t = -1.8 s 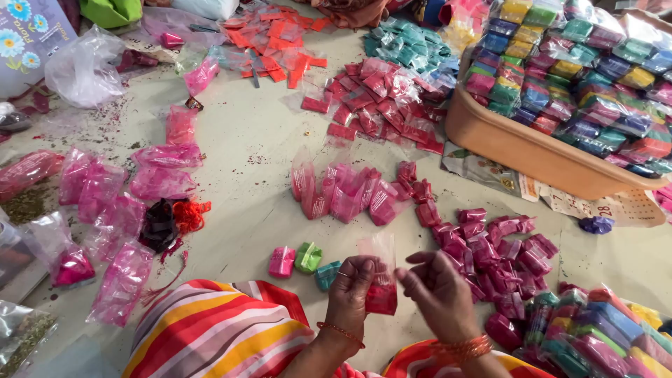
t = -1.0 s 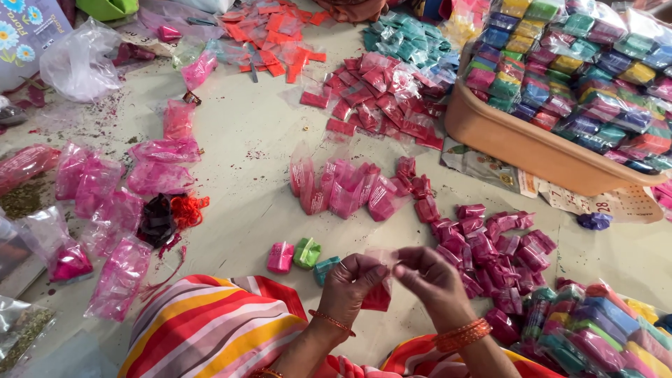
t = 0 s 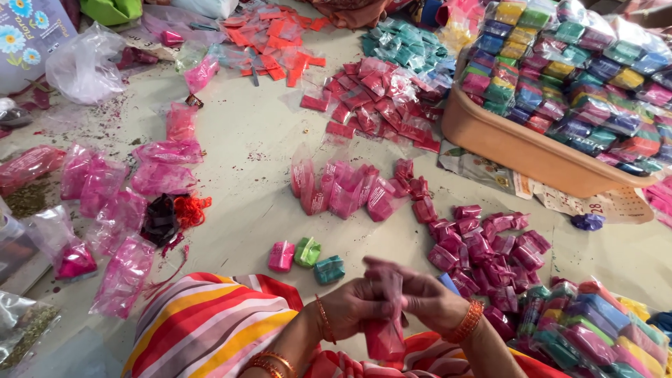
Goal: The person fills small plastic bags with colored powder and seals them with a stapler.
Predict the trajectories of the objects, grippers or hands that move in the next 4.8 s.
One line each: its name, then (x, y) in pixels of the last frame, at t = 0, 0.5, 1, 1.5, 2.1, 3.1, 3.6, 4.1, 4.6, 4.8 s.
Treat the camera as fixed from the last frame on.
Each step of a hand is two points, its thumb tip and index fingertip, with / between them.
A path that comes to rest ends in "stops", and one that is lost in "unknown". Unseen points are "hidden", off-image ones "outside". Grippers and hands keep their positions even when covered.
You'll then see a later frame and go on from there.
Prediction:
red powder packet: (384, 331) (396, 284) (386, 280) (386, 278) (383, 279) (381, 293) stops
left hand: (389, 307)/(400, 301) (390, 282)/(386, 269) (375, 264)/(370, 253) (374, 272)/(376, 264) (377, 274)/(372, 269) (372, 287)/(371, 282) stops
right hand: (397, 302)/(372, 270) (407, 262)/(406, 258) (398, 275)/(399, 272) (397, 276)/(399, 274) (394, 275)/(397, 272) (391, 289)/(388, 280) stops

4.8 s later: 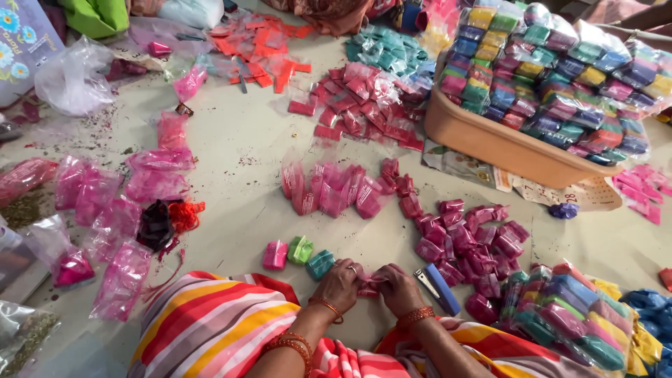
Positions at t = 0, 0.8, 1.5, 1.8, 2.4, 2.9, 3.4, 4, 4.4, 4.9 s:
blue stapler: (438, 289) (438, 289) (438, 289) (438, 289) (438, 289) (438, 289) (438, 289) (417, 293) (406, 295) (389, 286)
left hand: (356, 281)/(359, 276) (356, 266)/(363, 270) (359, 272)/(360, 266) (353, 274)/(362, 268) (358, 274)/(361, 270) (358, 273)/(364, 274) (360, 280)/(364, 281) (357, 287)/(356, 279) stops
right hand: (378, 282)/(376, 275) (382, 275)/(378, 264) (382, 276)/(378, 266) (387, 275)/(385, 271) (382, 279)/(377, 267) (381, 282)/(374, 276) (383, 281)/(377, 271) (407, 275)/(420, 266) (398, 286)/(404, 267) (379, 293)/(387, 270)

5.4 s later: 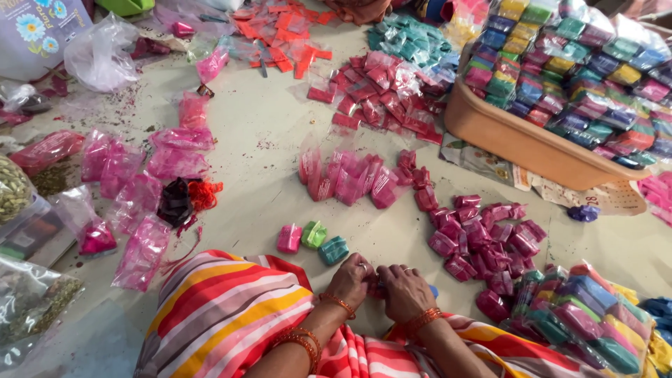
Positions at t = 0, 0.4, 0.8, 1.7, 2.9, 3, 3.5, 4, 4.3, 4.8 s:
red powder packet: (374, 285) (372, 275) (422, 224) (409, 208) stops
blue stapler: (428, 292) (404, 278) (439, 276) stops
magenta powder packet: (384, 189) (384, 189) (384, 189) (375, 265) (382, 283) (387, 288) (395, 292) (398, 290) (382, 268) (380, 282)
teal powder packet: (334, 250) (334, 250) (331, 244) (291, 216) stops
left hand: (365, 280)/(371, 277) (363, 274)/(366, 269) (369, 267)/(363, 248) (362, 265)/(350, 251) (381, 264)/(389, 258) (385, 268)/(395, 262) (392, 277)/(397, 273) (397, 275)/(404, 272) (369, 250)/(378, 246) (370, 254)/(384, 252)
right hand: (385, 293)/(380, 271) (391, 286)/(397, 253) (433, 225)/(436, 225) (391, 263)/(393, 259) (407, 262)/(411, 253) (408, 262)/(410, 258) (400, 262)/(406, 255) (406, 245)/(407, 240) (418, 250)/(413, 246) (396, 265)/(399, 249)

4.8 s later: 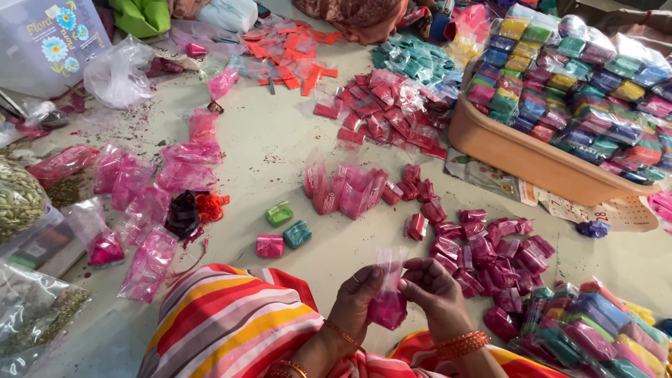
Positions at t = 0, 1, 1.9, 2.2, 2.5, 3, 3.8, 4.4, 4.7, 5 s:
magenta powder packet: (387, 301) (374, 286) (373, 279) (379, 287) (385, 287) stops
left hand: (376, 273)/(391, 270) (377, 271)/(381, 270) (377, 271)/(379, 268) (384, 280)/(383, 278) (382, 285)/(375, 280) (373, 283)/(370, 278) (368, 286)/(375, 277) (369, 283)/(371, 278) (367, 281)/(372, 279) (367, 276)/(372, 274)
right hand: (404, 283)/(406, 266) (398, 279)/(397, 268) (381, 290)/(386, 282) (386, 289)/(394, 279) (393, 286)/(399, 281) (395, 286)/(395, 276) stops

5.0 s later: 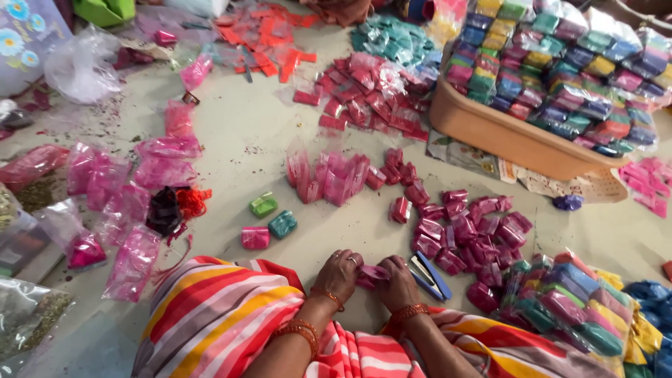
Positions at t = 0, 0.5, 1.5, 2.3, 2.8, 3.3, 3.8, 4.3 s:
left hand: (353, 266)/(358, 264) (356, 270)/(361, 262) (365, 281)/(354, 265) (353, 276)/(349, 272) (362, 267)/(357, 262) (362, 266)/(364, 263) (370, 282)/(360, 263) (363, 269)/(361, 268)

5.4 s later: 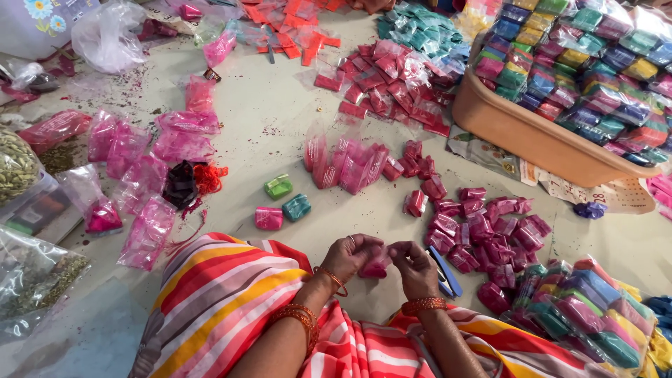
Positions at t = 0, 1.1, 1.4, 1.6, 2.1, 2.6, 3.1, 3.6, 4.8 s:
left hand: (376, 250)/(381, 244) (378, 252)/(378, 251) (386, 259)/(383, 252) (383, 267)/(384, 261) (373, 259)/(374, 256) (375, 265)/(371, 260) (373, 263)/(372, 256) (364, 264)/(370, 258) (376, 248)/(379, 244)
right hand: (392, 253)/(392, 249) (385, 254)/(389, 239) (393, 252)/(393, 246) (396, 251)/(393, 247) (386, 264)/(394, 256) (384, 267)/(390, 261) (384, 267)/(393, 262) (383, 270)/(392, 265) (394, 255)/(391, 249)

